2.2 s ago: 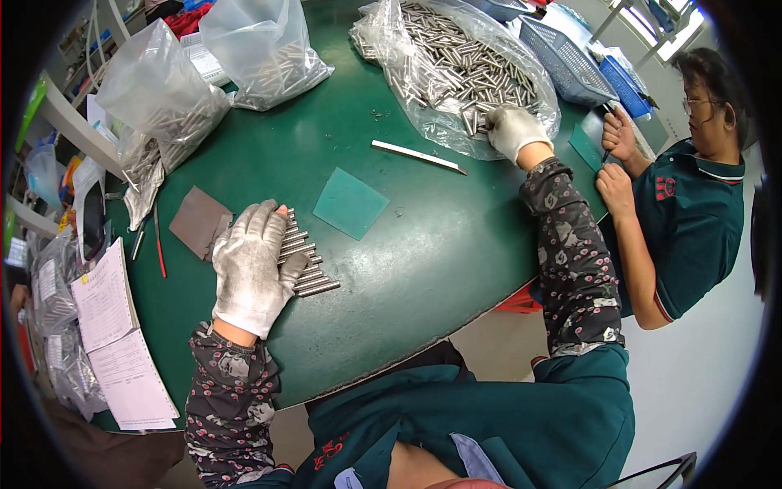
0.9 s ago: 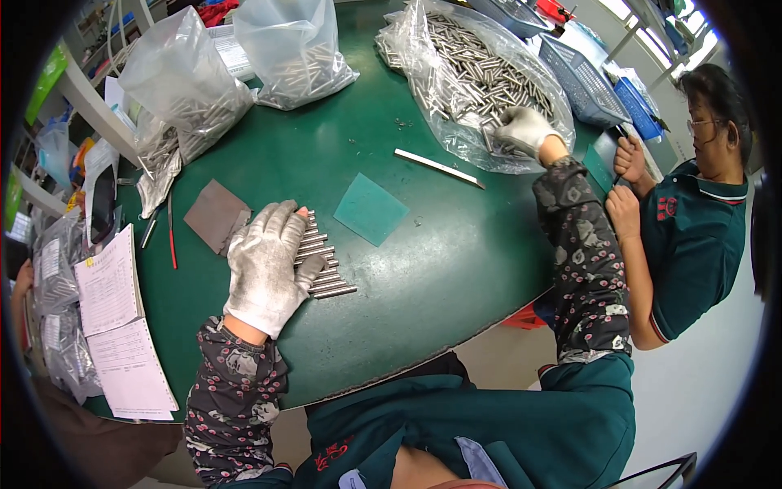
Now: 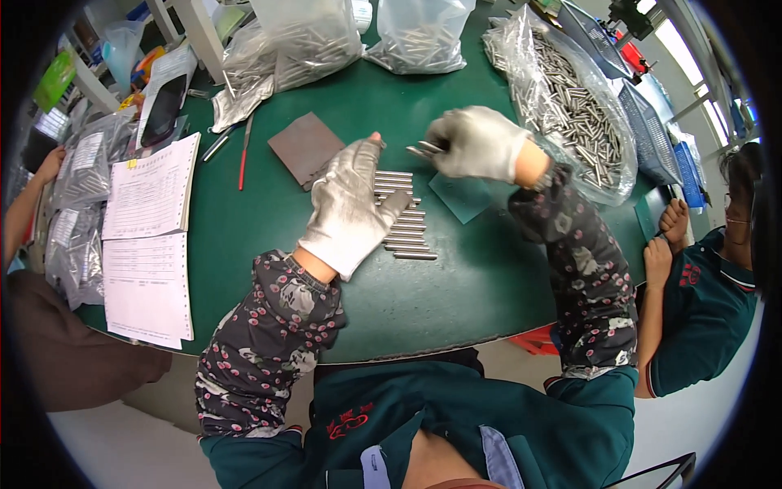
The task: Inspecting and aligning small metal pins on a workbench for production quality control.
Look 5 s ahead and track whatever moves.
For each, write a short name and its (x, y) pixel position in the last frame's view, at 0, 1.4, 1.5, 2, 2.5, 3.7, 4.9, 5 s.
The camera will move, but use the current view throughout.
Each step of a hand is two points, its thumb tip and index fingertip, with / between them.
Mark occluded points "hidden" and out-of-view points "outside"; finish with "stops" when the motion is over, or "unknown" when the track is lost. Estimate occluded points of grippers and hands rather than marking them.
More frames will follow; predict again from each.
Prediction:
left hand: (389, 200)/(374, 143) (378, 225)/(382, 164) unknown
right hand: (441, 157)/(436, 148) (585, 191)/(582, 183) (586, 187)/(583, 179) (550, 152)/(549, 147) (386, 145)/(379, 136) (562, 139)/(554, 130) (555, 138)/(553, 130) (559, 132)/(557, 124)

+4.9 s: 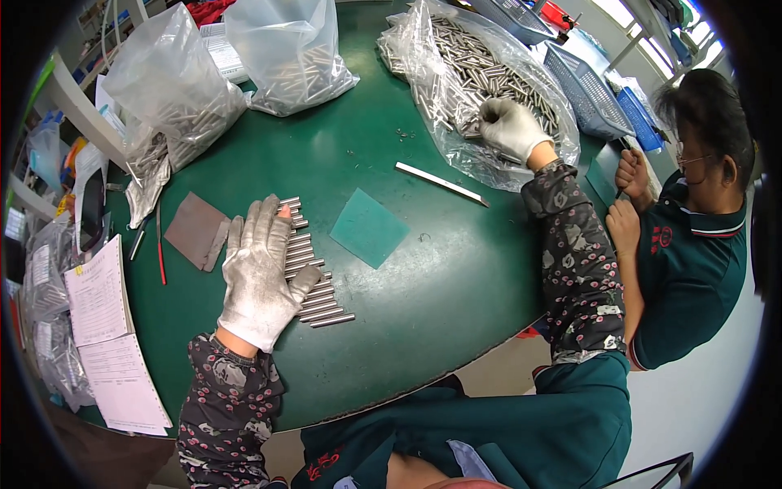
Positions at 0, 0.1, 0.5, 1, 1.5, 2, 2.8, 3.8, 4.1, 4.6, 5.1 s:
left hand: (310, 271)/(284, 211) (309, 270)/(284, 210) (312, 271)/(285, 210) (312, 270)/(286, 212) (314, 267)/(288, 210) (321, 250)/(260, 190) (262, 224)/(262, 191) (193, 171)/(167, 124) (222, 224)/(199, 180) (231, 228)/(200, 183) (242, 226)/(214, 184)
right hand: (482, 127)/(480, 119) (485, 119)/(482, 110) (483, 137)/(477, 128) (490, 127)/(492, 123) (491, 127)/(490, 120) (296, 159)/(299, 151) (323, 160)/(313, 158) (513, 156)/(508, 149) (527, 137)/(521, 124) (502, 134)/(503, 133) (496, 127)/(489, 118)

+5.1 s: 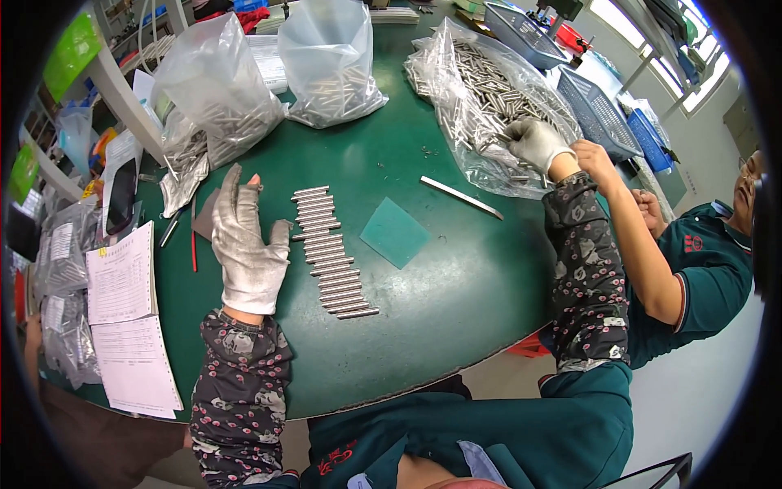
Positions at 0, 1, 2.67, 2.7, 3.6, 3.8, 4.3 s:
green square pad: (395, 232) (395, 232) (395, 232) (395, 232) (373, 226) stops
left hand: (274, 223)/(253, 181) (281, 218)/(264, 173) (277, 268)/(285, 218) (284, 267)/(291, 217) (245, 177)/(258, 158) (259, 177)/(276, 154) (260, 167)/(270, 142)
right hand: (512, 147)/(505, 139) (479, 148)/(475, 144) (368, 243)/(354, 204) (363, 245)/(350, 205) (377, 250)/(376, 225) (381, 247)/(382, 225) (376, 249)/(380, 230)

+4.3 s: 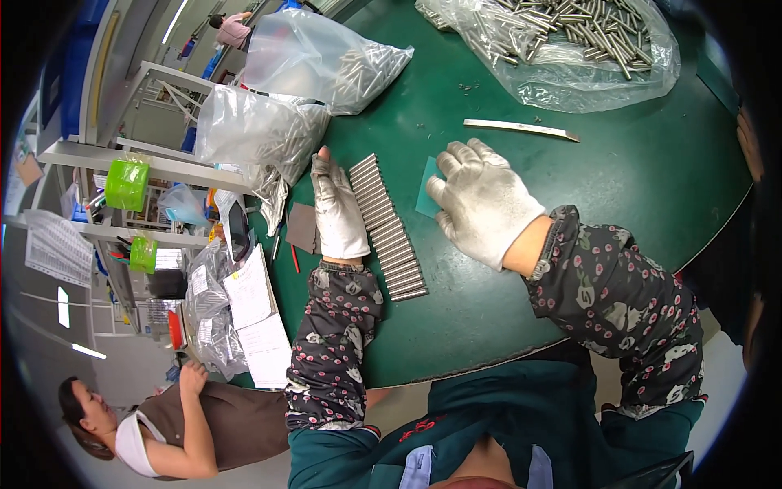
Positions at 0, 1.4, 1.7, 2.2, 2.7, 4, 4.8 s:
small metal pin: hidden (376, 162) (380, 163) (378, 164) (383, 163) (391, 157) (392, 156)
left hand: (315, 175)/(323, 147) (376, 168)/(373, 156) (378, 169)/(375, 158) (378, 169)/(374, 159) (382, 167)/(379, 159) (390, 162)/(387, 151) (389, 163)/(385, 152)
right hand: (447, 214)/(449, 192) (457, 190)/(438, 164) (469, 165)/(464, 160) (460, 181)/(446, 174) (453, 176)/(451, 177) (461, 163)/(457, 158) (470, 179)/(460, 168)

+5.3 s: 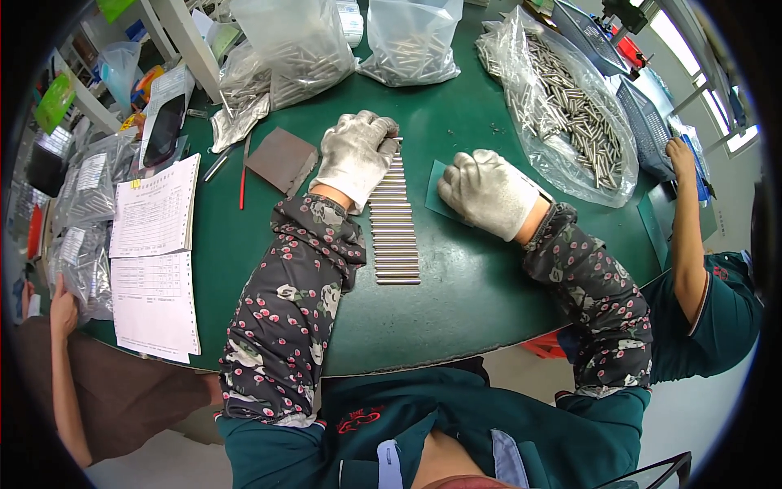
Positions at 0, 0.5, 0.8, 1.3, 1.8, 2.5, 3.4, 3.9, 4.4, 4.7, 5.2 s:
green square pad: (450, 193) (450, 193) (450, 193) (450, 193) (442, 175) (419, 159) (416, 174) (416, 173) (428, 176) stops
flat metal scraper blade: (523, 178) (523, 178) (523, 178) (523, 178) (523, 178) (523, 178) (523, 178) (523, 178) (522, 178) (531, 146) (459, 117)
small metal pin: (393, 141) (392, 141) (391, 142) (392, 141) (391, 142) (385, 143) (384, 160) (387, 155) (382, 157) (386, 157) (390, 155)
right hand: (460, 198)/(461, 185) (462, 180)/(463, 177) (470, 159)/(466, 159) (520, 137)/(525, 134) (449, 207)/(441, 179) (422, 195)/(422, 169) (425, 205)/(425, 184) (425, 201)/(425, 184) (510, 167)/(514, 165) (516, 135)/(517, 130) (499, 64)/(479, 107)

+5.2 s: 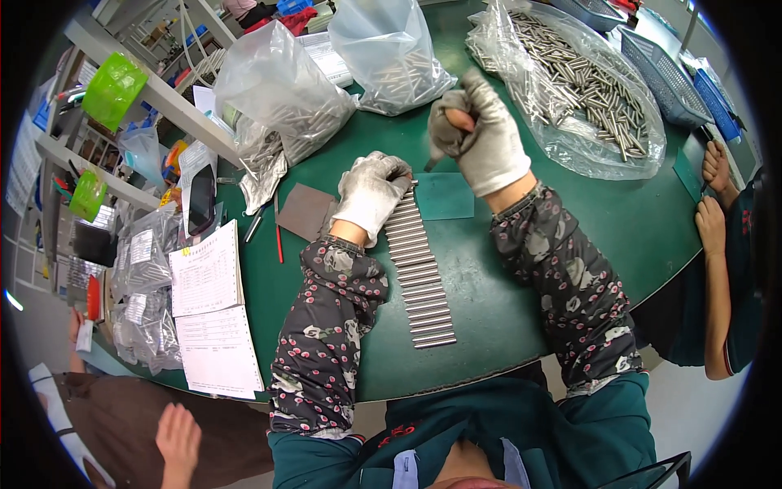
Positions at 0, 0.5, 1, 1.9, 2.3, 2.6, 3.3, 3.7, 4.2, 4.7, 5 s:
flat metal scraper blade: (445, 143) (442, 155) (443, 157) (440, 158) (438, 159) (437, 160) (435, 161) (428, 161) (439, 160) stops
right hand: (473, 70)/(468, 122) (447, 102)/(442, 133) (444, 97)/(453, 137) (453, 105)/(466, 140) (455, 105)/(463, 138) (453, 108)/(461, 141) (450, 108)/(461, 146) (441, 108)/(449, 145) (450, 104)/(447, 137) (454, 100)/(462, 140) (459, 98)/(466, 139)

